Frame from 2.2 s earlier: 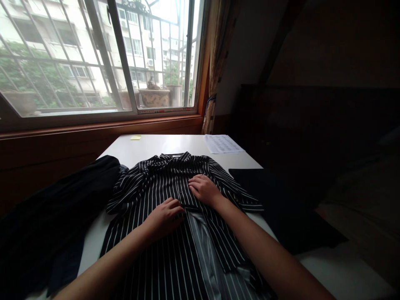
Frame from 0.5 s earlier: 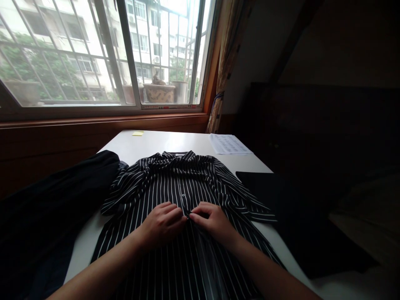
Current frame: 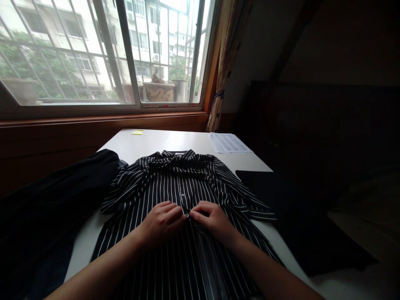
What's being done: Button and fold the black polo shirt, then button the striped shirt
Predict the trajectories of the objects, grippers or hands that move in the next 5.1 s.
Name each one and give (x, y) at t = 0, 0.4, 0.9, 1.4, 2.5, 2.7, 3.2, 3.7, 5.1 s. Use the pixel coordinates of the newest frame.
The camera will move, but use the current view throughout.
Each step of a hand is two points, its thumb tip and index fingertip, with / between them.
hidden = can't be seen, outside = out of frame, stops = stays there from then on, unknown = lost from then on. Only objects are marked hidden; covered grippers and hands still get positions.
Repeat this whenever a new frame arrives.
left hand: (185, 220)/(182, 222) (185, 220)/(182, 222) (185, 220)/(181, 223) (184, 222)/(188, 217) (183, 223)/(183, 223) stops
right hand: (191, 212)/(191, 219) (191, 213)/(188, 216) (189, 220)/(187, 217) (188, 222)/(188, 217) (190, 220)/(190, 220) (190, 221)/(189, 219) (192, 219)/(187, 218) (193, 223)/(189, 222) (193, 223)/(190, 222)

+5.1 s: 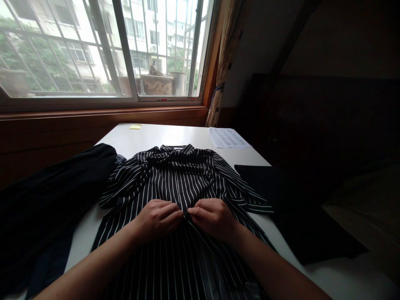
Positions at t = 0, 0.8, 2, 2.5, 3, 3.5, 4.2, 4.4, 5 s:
left hand: (179, 218)/(182, 216) (174, 213)/(181, 209) (175, 227)/(189, 222) (177, 221)/(188, 215) (177, 208)/(181, 192) (176, 209)/(180, 189) (168, 199)/(171, 182) (165, 195)/(169, 186) (180, 257)/(184, 251)
right hand: (192, 216)/(188, 215) (191, 226)/(185, 214) (193, 247)/(184, 207) (192, 239)/(186, 210) (194, 249)/(192, 233) (192, 255)/(193, 237) (193, 272)/(195, 252) (194, 250)/(193, 247) (195, 221)/(197, 223)

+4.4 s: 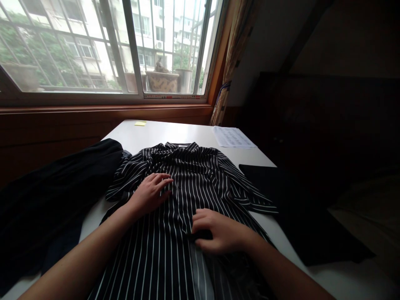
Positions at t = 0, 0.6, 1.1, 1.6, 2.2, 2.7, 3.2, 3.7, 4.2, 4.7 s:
left hand: (170, 191)/(174, 182) (184, 251)/(188, 245) (192, 248)/(186, 249) (190, 243)/(191, 241) (189, 238)/(185, 239) (187, 236)/(184, 237) (186, 233)/(190, 231) (189, 231)/(181, 239) (189, 234)/(179, 243) (189, 236)/(179, 245)
right hand: (198, 246)/(197, 242) (200, 218)/(201, 220) (200, 211)/(203, 216) (200, 213)/(202, 217) (198, 234)/(196, 232) (197, 241)/(193, 236) (198, 231)/(195, 232) (198, 222)/(197, 226) (199, 228)/(201, 226) (195, 226)/(195, 225)

